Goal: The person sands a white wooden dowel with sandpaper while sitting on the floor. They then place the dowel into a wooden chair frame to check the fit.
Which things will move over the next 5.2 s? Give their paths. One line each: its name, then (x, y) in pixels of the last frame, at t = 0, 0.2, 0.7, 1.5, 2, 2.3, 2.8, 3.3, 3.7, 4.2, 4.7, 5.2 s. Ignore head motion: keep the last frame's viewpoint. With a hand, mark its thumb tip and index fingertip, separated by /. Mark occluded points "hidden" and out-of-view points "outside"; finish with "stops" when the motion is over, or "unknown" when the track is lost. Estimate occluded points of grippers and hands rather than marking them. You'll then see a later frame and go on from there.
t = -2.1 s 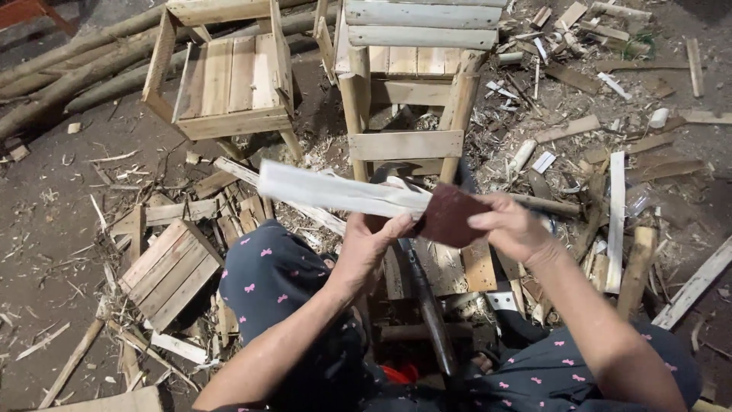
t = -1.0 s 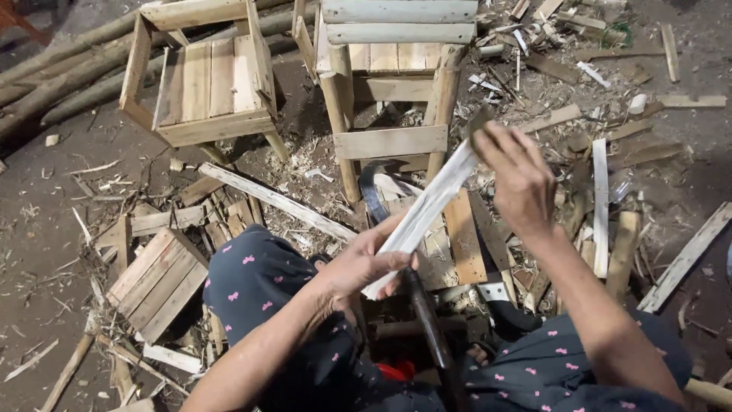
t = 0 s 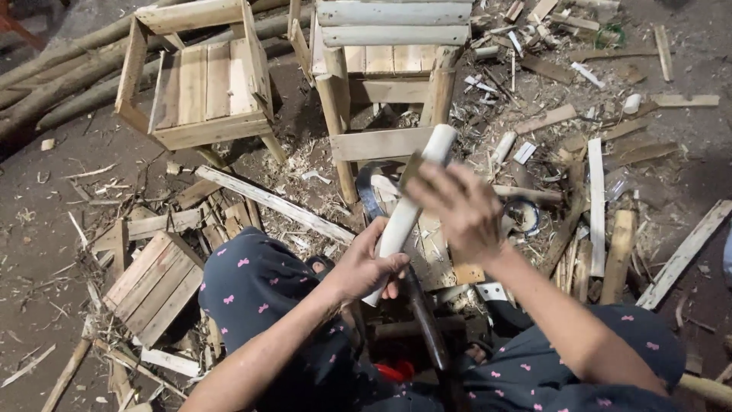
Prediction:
white half-round wooden dowel: (409, 211) (413, 205) (397, 202) (278, 151) (218, 160) (238, 169) (284, 186) (346, 122) (398, 105) (422, 96) (476, 56) (497, 106)
sandpaper sheet: (416, 174) (427, 159) (454, 154) (436, 215) (448, 225) stops
long-handled billhook knife: (413, 288) (413, 288) (413, 288) (413, 288) (408, 290) (433, 280) (602, 241) (598, 273) (565, 245) (532, 245) stops
wooden chair frame with white back slats: (389, 92) (389, 92) (389, 92) (389, 92) (389, 92) (389, 92) (389, 92) (389, 92) (389, 92) (389, 92) (383, 92) (376, 110)
left hand: (409, 259)/(406, 231) (407, 259)/(404, 233) (362, 245)/(377, 206) (297, 205)/(285, 178) (279, 217)/(252, 195) (280, 225)/(253, 196) (313, 223)/(305, 189) (354, 191)/(344, 139) (371, 130)/(379, 99) (398, 112)/(405, 85) (347, 107)/(332, 85) (348, 124)/(334, 108)
right hand: (439, 187)/(416, 176) (447, 176)/(423, 164) (455, 173)/(440, 159) (452, 237)/(435, 212) (391, 296)/(406, 251) (424, 279)/(434, 239) (593, 197)/(582, 185) (588, 246)/(592, 243) (577, 224)/(576, 231) (489, 65)/(484, 57) (525, 79)/(513, 73) (507, 129)/(503, 129)

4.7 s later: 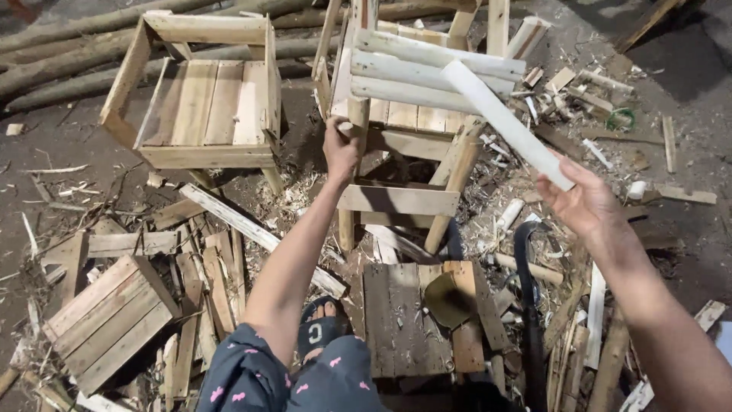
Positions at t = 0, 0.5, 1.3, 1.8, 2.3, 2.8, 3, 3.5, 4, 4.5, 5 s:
white half-round wooden dowel: (510, 126) (524, 182) (497, 173) (498, 173) (491, 169) (490, 161) (490, 158) (543, 153) (615, 162) (621, 195) (606, 214)
wooden chair frame with white back slats: (409, 149) (409, 183) (424, 198) (419, 217) stops
small plank stool with one orange board: (422, 319) (422, 319) (422, 319) (422, 319) (422, 319) (421, 298) (410, 305) (381, 300) (331, 277) (266, 240) (261, 248)
left hand: (359, 142)/(347, 117) (360, 167)/(349, 148) (360, 168)/(349, 149) (365, 173)/(329, 147) (404, 249)/(394, 237) (378, 282)/(362, 264) (365, 280)/(354, 262) (336, 282)/(323, 264) (276, 266)/(288, 261) (216, 235)/(228, 237) (214, 225)/(208, 225)
right hand: (561, 165)/(545, 150) (532, 210)/(525, 204) (500, 199)/(498, 198) (494, 194)/(496, 193) (491, 191)/(493, 193) (492, 181)/(491, 184) (492, 180)/(493, 181) (511, 203)/(514, 193) (606, 213)/(597, 197) (627, 237)/(605, 229) (618, 257)/(601, 251)

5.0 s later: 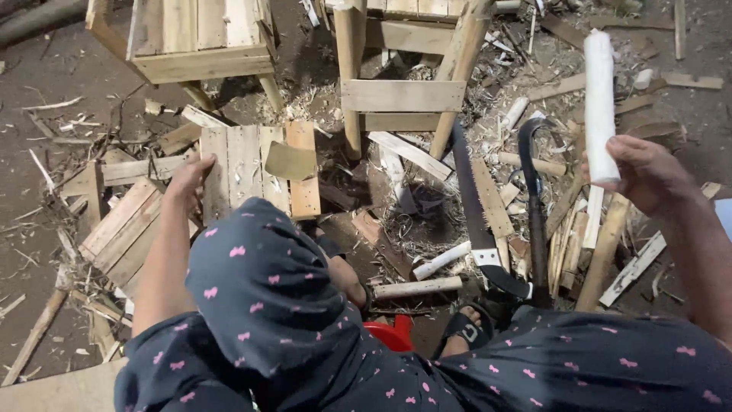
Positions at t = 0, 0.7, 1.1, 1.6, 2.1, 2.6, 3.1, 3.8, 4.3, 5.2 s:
white half-round wooden dowel: (600, 108) (589, 86) (534, 67) (502, 68) (497, 70) (495, 68) (491, 68) (488, 68) (491, 69) (495, 66)
wooden chair frame with white back slats: (406, 55) (422, 55) (409, 88) (404, 95) (405, 98) (399, 98) (394, 99) (395, 98) (402, 94) (403, 94)
left hand: (211, 158)/(205, 161) (401, 101)/(400, 62) (387, 132)/(388, 116) (389, 151)/(388, 141) (397, 155)/(395, 142) (411, 154)/(418, 144) (409, 158)/(417, 147) (411, 169)/(417, 158) (412, 175)/(418, 167) (442, 166)/(436, 153)
right hand: (610, 148)/(595, 148) (580, 118)/(573, 107) (523, 115)/(523, 107) (505, 98)/(504, 93) (502, 95)/(498, 91) (500, 90)/(497, 87) (499, 86)/(497, 88) (496, 81)/(492, 84) (499, 80)/(499, 83) (489, 92)/(483, 100)

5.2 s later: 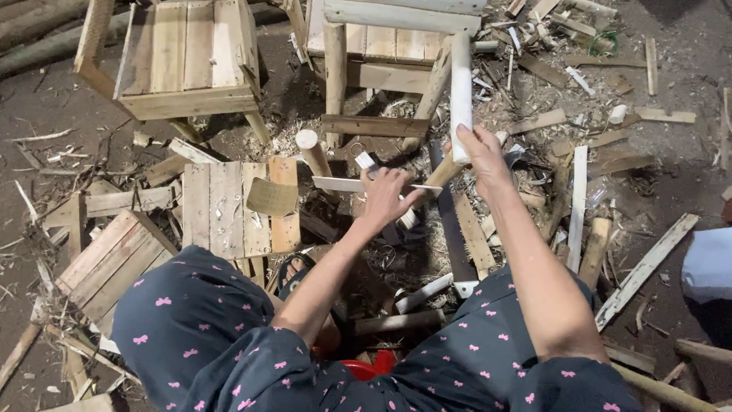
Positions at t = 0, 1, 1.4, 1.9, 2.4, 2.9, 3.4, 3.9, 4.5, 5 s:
white half-round wooden dowel: (395, 197) (395, 197) (395, 197) (395, 197) (386, 188) (381, 209) (306, 113) (303, 73) stops
left hand: (419, 192)/(412, 179) (469, 165)/(456, 146) (463, 161)/(455, 147) (432, 172)/(430, 167) (417, 234)/(414, 215) (385, 247)/(375, 230) (304, 201)/(308, 145) (296, 129)/(303, 95) (294, 129)/(300, 101) (302, 106)/(305, 116)

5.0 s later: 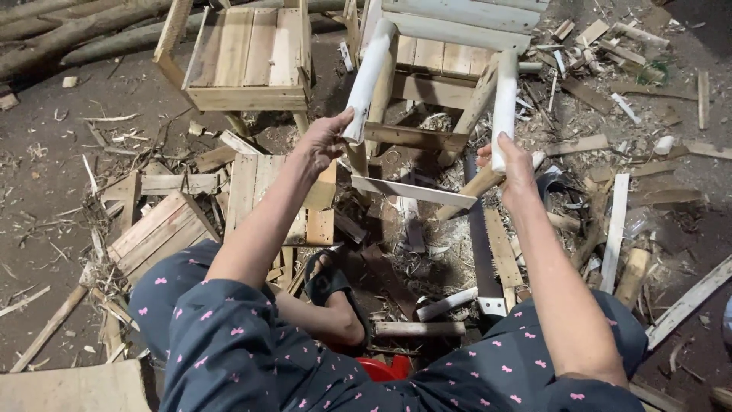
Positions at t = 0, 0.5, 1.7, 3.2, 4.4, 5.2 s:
white half-round wooden dowel: (368, 80) (481, 65) (516, 103) (443, 109) (535, 97) (527, 101)
left hand: (352, 109)/(353, 119) (445, 120)/(440, 124) (483, 129)/(473, 130) (422, 138)/(412, 136) (499, 122)/(485, 125) (493, 124)/(479, 124)
right hand: (504, 131)/(488, 146) (518, 134)/(486, 145) (546, 136)/(494, 137) (509, 132)/(488, 144) (509, 124)/(495, 133) (505, 125)/(486, 134)

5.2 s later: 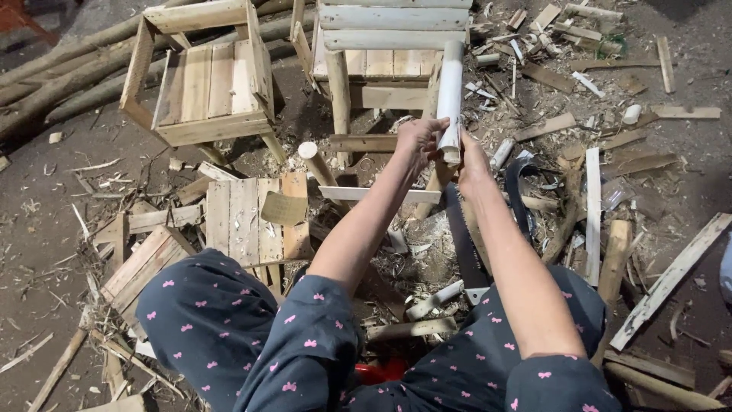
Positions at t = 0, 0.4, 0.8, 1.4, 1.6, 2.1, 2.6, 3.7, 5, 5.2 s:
white half-round wooden dowel: (450, 96) (449, 96) (449, 102) (410, 138) (410, 136) (393, 144) (386, 144) (379, 150) (380, 146) (368, 136)
left hand: (448, 122)/(437, 124) (447, 122)/(435, 124) (449, 125)/(440, 127) (405, 174)/(400, 166) (403, 183)/(399, 173) (375, 168)/(411, 168) (379, 168)/(405, 167) (393, 182)/(383, 179) (393, 179)/(385, 176) (375, 170)/(370, 169)

